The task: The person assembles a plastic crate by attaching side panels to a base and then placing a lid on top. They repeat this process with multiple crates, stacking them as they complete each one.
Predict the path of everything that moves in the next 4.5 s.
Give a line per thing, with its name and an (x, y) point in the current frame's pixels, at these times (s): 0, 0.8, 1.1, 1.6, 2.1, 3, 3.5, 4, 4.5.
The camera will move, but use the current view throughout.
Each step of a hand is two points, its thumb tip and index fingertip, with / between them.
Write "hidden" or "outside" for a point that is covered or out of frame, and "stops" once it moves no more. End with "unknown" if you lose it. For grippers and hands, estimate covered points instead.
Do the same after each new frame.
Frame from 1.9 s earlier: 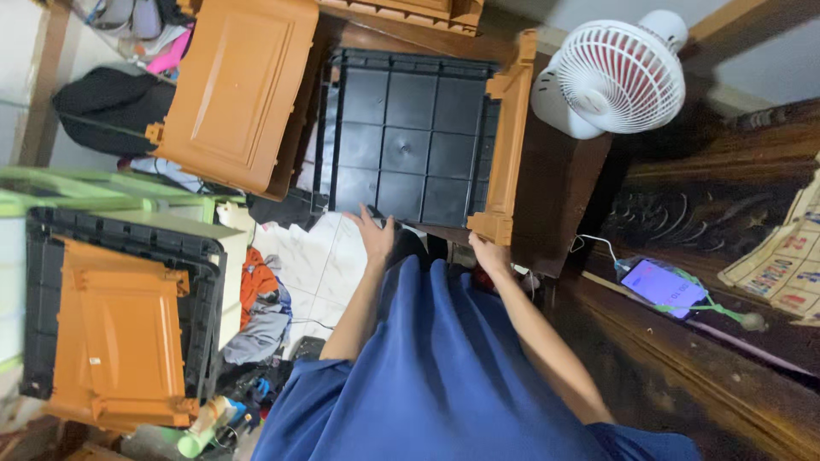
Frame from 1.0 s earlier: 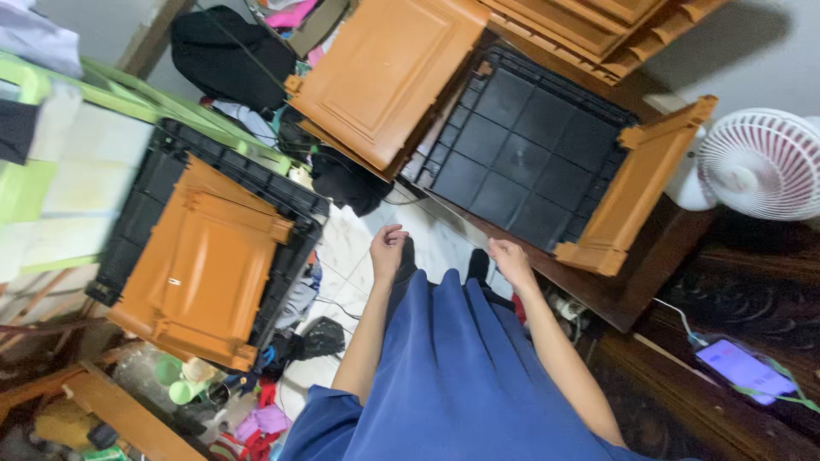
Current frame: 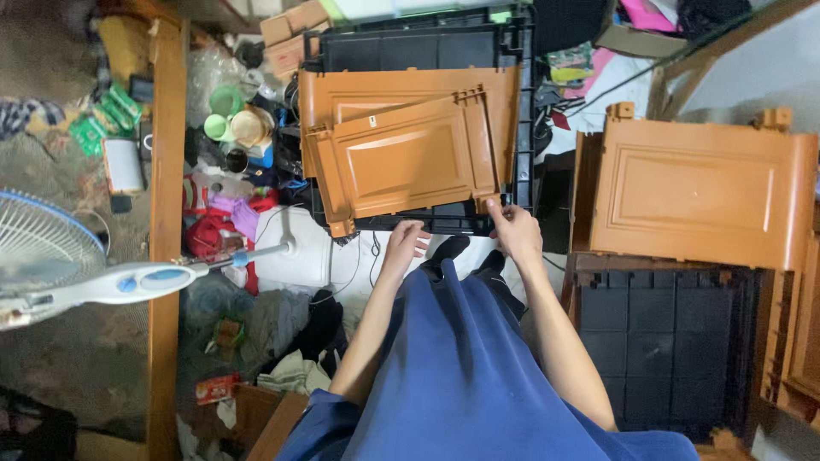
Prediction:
orange plastic side panel: (404, 159) (401, 166) (395, 175) (473, 171) (611, 254) (705, 447) (785, 358) (783, 319) (763, 292)
left hand: (416, 226)/(420, 225) (397, 205)/(415, 214) (406, 211)/(417, 214) (440, 196)/(448, 194) (542, 248)/(554, 230) (641, 365)/(686, 340) (677, 332)/(703, 321) (686, 324)/(704, 308) (675, 302)/(689, 283)
right hand: (491, 203)/(496, 221) (490, 190)/(489, 214) (502, 202)/(495, 211) (553, 222)/(538, 220) (647, 315)/(636, 296) outside/(725, 448) outside/(816, 349) outside/(817, 293) (802, 295)/(805, 288)

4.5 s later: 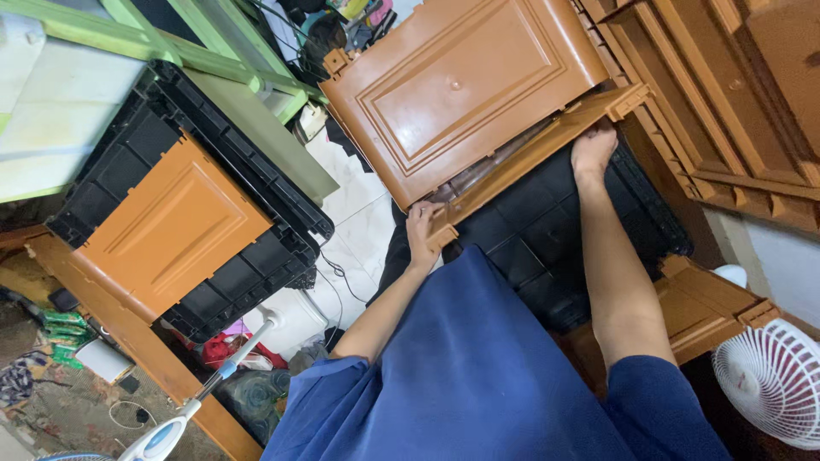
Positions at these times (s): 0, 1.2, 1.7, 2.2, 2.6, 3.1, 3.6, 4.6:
orange plastic side panel: (532, 156) (542, 160) (545, 157) (531, 159) (530, 156) (519, 162) (525, 141) (525, 141)
left hand: (446, 228)/(443, 204) (439, 228)/(431, 214) (436, 238)/(434, 220) (433, 239)/(425, 215) (434, 235)/(427, 214) (442, 232)/(434, 223) (454, 286)/(451, 274) (520, 341)/(549, 333)
right hand: (588, 123)/(588, 113) (604, 109)/(590, 100) (558, 161)/(578, 139) (459, 222)/(469, 221) (455, 222)/(472, 217) (510, 288)/(534, 276) (508, 348)/(520, 348) (543, 375)/(549, 360)

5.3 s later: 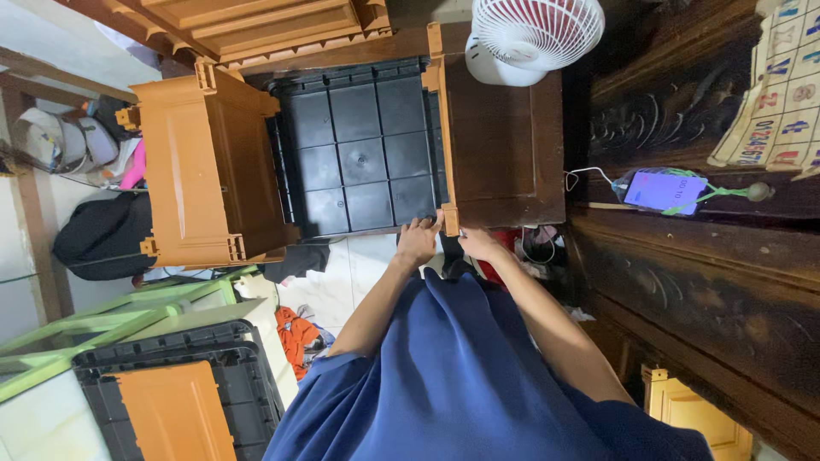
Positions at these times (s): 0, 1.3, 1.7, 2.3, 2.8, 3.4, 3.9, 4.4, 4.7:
orange plastic side panel: (246, 166) (246, 166) (246, 166) (246, 166) (246, 166) (246, 166) (246, 166) (246, 166) (279, 155)
orange plastic side panel: (443, 128) (474, 134) (475, 144) (472, 154) (469, 148) (471, 141) (469, 138) (457, 122) (456, 126)
left hand: (431, 241)/(440, 214) (436, 109)/(443, 66) (432, 109)/(449, 73) (438, 110)/(445, 63) (437, 114)/(443, 74) (431, 109)/(447, 74) (435, 117)/(432, 70) (316, 167)/(304, 148) (266, 177)/(245, 171)
right hand: (456, 237)/(452, 226) (463, 69)/(453, 66) (466, 73)/(458, 75) (465, 77)/(464, 85) (465, 77)/(461, 81) (464, 75)/(459, 73) (460, 86)/(453, 89) (453, 146)/(467, 131) (460, 149)/(472, 134)

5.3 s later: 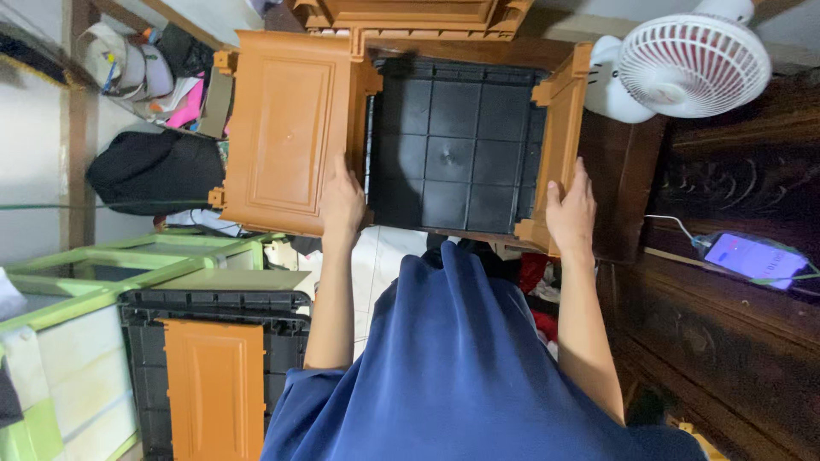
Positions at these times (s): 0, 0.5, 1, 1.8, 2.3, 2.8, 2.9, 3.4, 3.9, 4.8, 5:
orange plastic side panel: (355, 128) (365, 134) (368, 104) (375, 112) (379, 110) (371, 111) (370, 112) (367, 113) (372, 110) (367, 114) (359, 111)
orange plastic side panel: (561, 147) (552, 133) stops
left hand: (351, 173)/(339, 150) (354, 168)/(344, 159) (330, 187)/(339, 193) (331, 189)/(341, 195) (357, 229)/(327, 209) (360, 220)/(344, 213) (358, 220)/(344, 212) (354, 220)/(342, 213) (359, 226)/(346, 214) (354, 220)/(345, 213) (342, 216)/(330, 209)
right hand: (554, 183)/(582, 158) (444, 217)/(451, 188) (376, 200)/(387, 191) (380, 205)/(384, 185) (395, 212)/(396, 187) (396, 220)/(389, 181) (397, 221)/(388, 183) (392, 221)/(389, 182) (394, 213)/(388, 180) (401, 207)/(389, 182) (402, 209)/(394, 176)

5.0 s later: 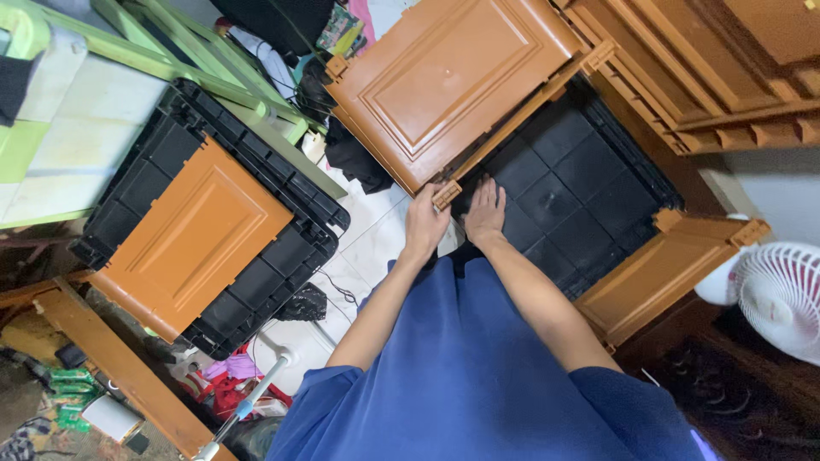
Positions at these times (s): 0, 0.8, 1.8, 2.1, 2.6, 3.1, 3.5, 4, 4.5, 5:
orange plastic side panel: (520, 117) (520, 117) (507, 120) (509, 121) (503, 117) (511, 121) (518, 126) (516, 125) (516, 125) (516, 132)
black plastic crate base: (555, 193) (555, 193) (555, 193) (555, 193) (555, 193) (555, 193) (551, 204) (553, 201) (551, 205) (567, 207)
left hand: (446, 198)/(442, 183) (446, 213)/(436, 184) (432, 224)/(431, 200) (433, 226)/(433, 199) (437, 224)/(439, 200) (430, 221)/(426, 191) (440, 218)/(434, 194) stops
right hand: (463, 215)/(480, 183) (464, 215)/(478, 181) (427, 203)/(440, 190) (427, 203)/(438, 192) (424, 201)/(431, 189) (446, 218)/(461, 196) (458, 208)/(468, 201) (463, 202)/(471, 199) (459, 204)/(469, 203) (464, 195)/(467, 198)

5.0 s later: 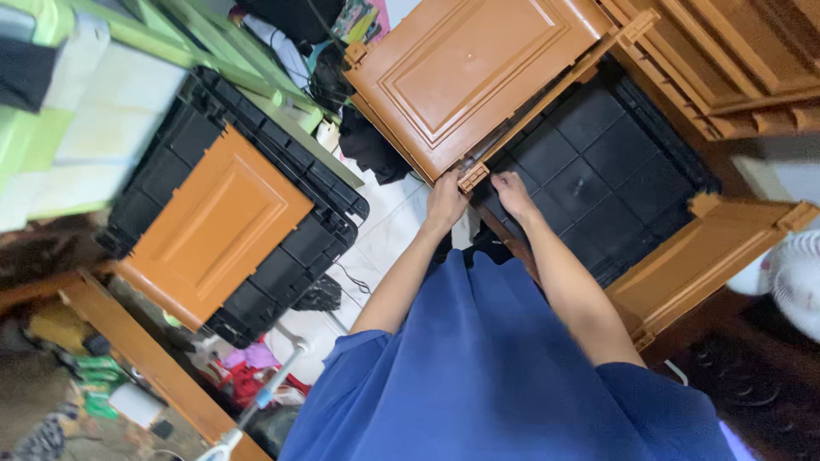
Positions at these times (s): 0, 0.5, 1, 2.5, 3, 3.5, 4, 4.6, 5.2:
orange plastic side panel: (548, 99) (569, 112) stops
orange plastic side panel: (698, 266) (698, 266) (698, 266) (698, 266) (690, 257) (687, 254) (702, 262) (698, 258) (701, 265)
left hand: (469, 194)/(461, 174) (492, 235)/(495, 206) (528, 276)/(544, 252) (561, 266)/(585, 246) (553, 260)/(571, 247) (522, 249)/(556, 248) (525, 250)/(555, 246) (530, 252)/(558, 250) (532, 252)/(551, 248)
right hand: (488, 172)/(491, 175) (538, 278)/(547, 267) (492, 356)/(495, 347) (630, 337)/(661, 345) (620, 311)/(625, 308) (611, 314)/(617, 311) (632, 322)/(637, 320) (621, 317)/(624, 317) (631, 331)/(634, 330)

